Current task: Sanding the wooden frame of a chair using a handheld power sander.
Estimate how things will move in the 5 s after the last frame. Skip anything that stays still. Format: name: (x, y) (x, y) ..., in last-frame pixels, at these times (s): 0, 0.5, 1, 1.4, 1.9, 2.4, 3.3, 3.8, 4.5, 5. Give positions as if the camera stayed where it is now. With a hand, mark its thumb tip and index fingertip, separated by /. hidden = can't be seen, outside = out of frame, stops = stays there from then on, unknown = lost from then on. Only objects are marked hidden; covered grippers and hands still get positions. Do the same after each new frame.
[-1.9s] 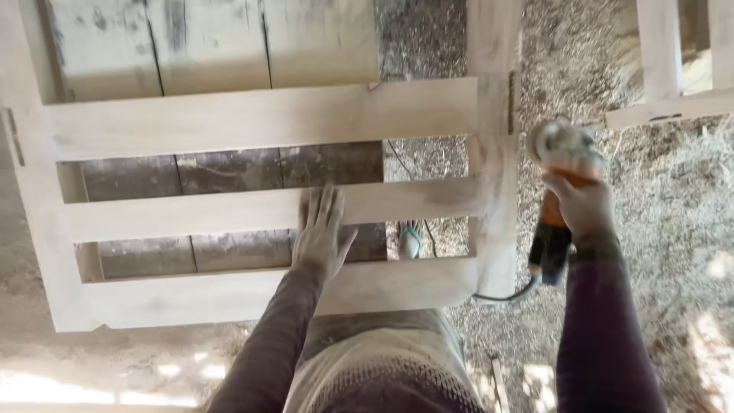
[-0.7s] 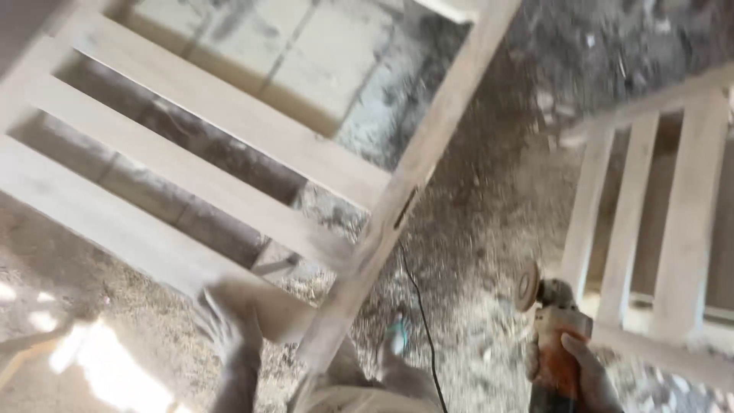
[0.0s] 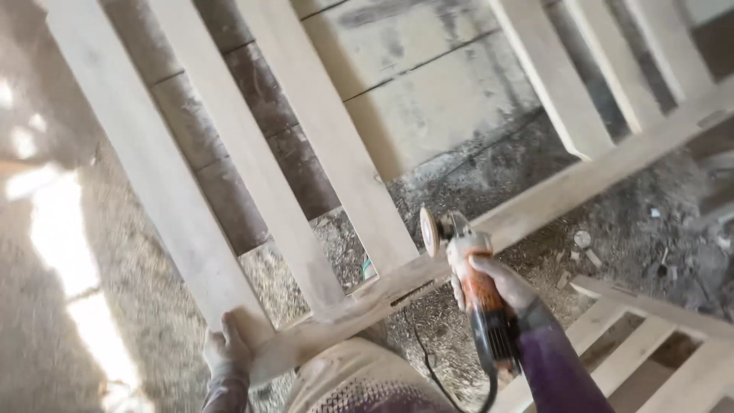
orange and black power sander: (478, 285) (436, 180) (454, 204) (447, 190) (506, 220) outside outside outside outside outside
left hand: (224, 314)/(227, 326) (225, 318)/(227, 332) (225, 315)/(229, 329) (224, 309)/(228, 324) (222, 310)/(206, 331) (443, 225)/(415, 199) unknown
right hand: (476, 263)/(454, 268) (419, 153)/(410, 171) (436, 181)/(426, 197) (430, 165)/(420, 181) (494, 197)/(476, 217) outside/(728, 222) outside outside outside (720, 4)/outside

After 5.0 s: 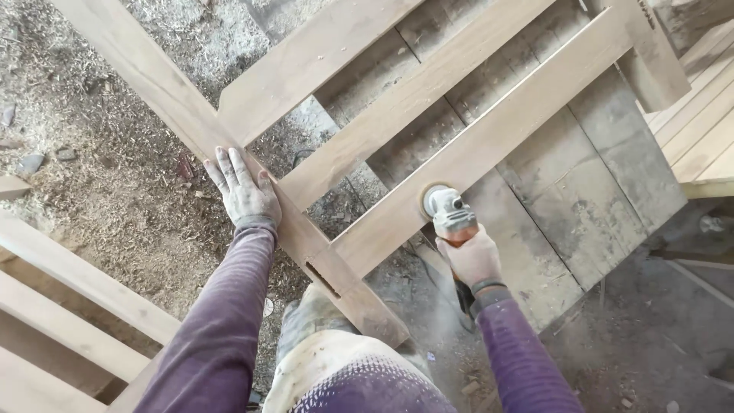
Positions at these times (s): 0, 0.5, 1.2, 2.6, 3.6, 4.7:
orange and black power sander: (458, 236) (466, 232) (464, 226) (429, 278) (402, 270) (457, 200)
right hand: (441, 237)/(465, 226) (443, 230)/(470, 220) (444, 229)/(468, 217) (420, 289)/(436, 272) (386, 278)/(403, 262) (436, 205)/(456, 192)

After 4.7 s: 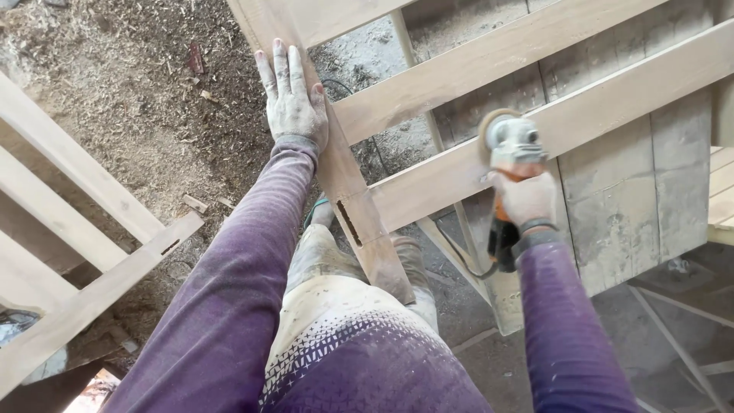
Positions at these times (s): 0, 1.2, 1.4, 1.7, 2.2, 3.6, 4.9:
orange and black power sander: (515, 179) (461, 214) (505, 195) (575, 158) (688, 105) outside outside
left hand: (316, 85)/(289, 48) (316, 82)/(289, 46) (319, 85)/(292, 48) (396, 117)/(365, 87) (453, 111)/(408, 93) (446, 116)/(406, 93) (445, 117)/(407, 94)
right hand: (493, 178)/(514, 170) (447, 226)/(472, 212) (483, 202)/(505, 189) (549, 161)/(571, 147) (668, 101)/(688, 97) outside outside

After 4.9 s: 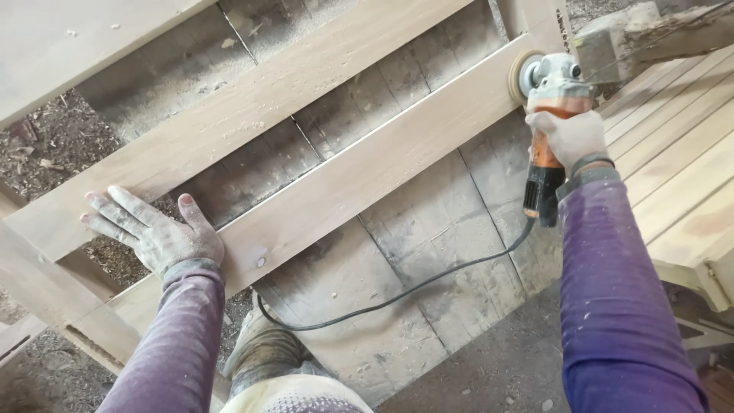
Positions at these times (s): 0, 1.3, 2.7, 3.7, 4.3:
orange and black power sander: (553, 128) (535, 160) (302, 290) (474, 194) (483, 179)
left hand: (187, 198)/(104, 188) (185, 193)/(108, 187) (128, 253)/(84, 216) stops
right hand: (538, 117)/(559, 105) (508, 165)/(528, 148) (298, 306)/(317, 281) (447, 206)/(472, 183) (458, 173)/(483, 159)

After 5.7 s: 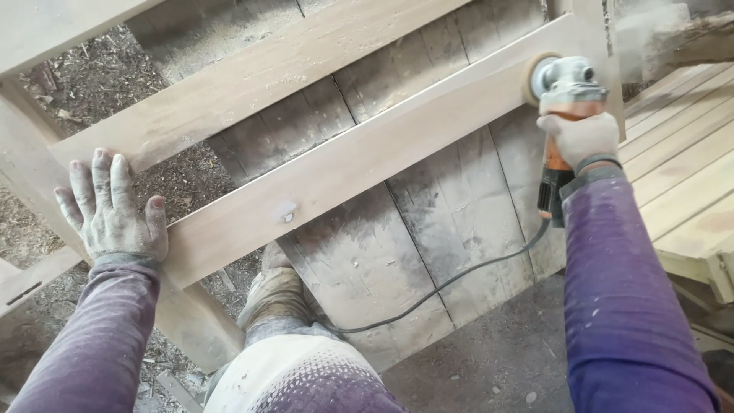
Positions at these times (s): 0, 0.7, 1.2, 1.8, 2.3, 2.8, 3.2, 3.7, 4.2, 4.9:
orange and black power sander: (565, 126) (384, 183) (310, 227) (521, 127) (586, 81) (414, 170) (211, 218) (148, 186) (151, 193) (130, 182)
left hand: (156, 194)/(115, 157) (157, 198)/(112, 156) (145, 196)/(92, 160) (148, 196)/(92, 161) (152, 198)/(95, 164) (115, 214)/(51, 207) (129, 268)/(128, 262) (139, 266)/(128, 262) stops
right hand: (540, 123)/(565, 114) (360, 196)/(387, 175) (304, 243)/(323, 216) (495, 125)/(521, 111) (566, 64)/(589, 55) (385, 173)/(415, 154) (187, 235)/(214, 199) (128, 212)/(153, 172) (135, 217)/(158, 180) (115, 210)/(138, 172)

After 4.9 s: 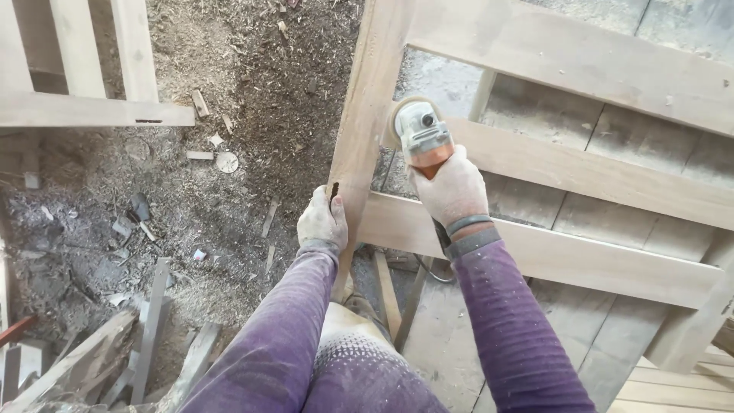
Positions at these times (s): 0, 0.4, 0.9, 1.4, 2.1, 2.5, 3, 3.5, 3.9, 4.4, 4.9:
orange and black power sander: (432, 164) (434, 154) (435, 192) (514, 215) (628, 250) (576, 237) (563, 231) (651, 263) (676, 259) (562, 227) (528, 202)
right hand: (407, 172)/(439, 161) (407, 163)/(438, 154) (414, 199)/(442, 187) (487, 216)/(517, 211) (619, 228)/(632, 231) (566, 226)/(576, 219) (537, 231)/(559, 223) (631, 249)/(649, 247) (669, 238)/(676, 244) (542, 215)/(561, 212) (507, 207)/(535, 198)

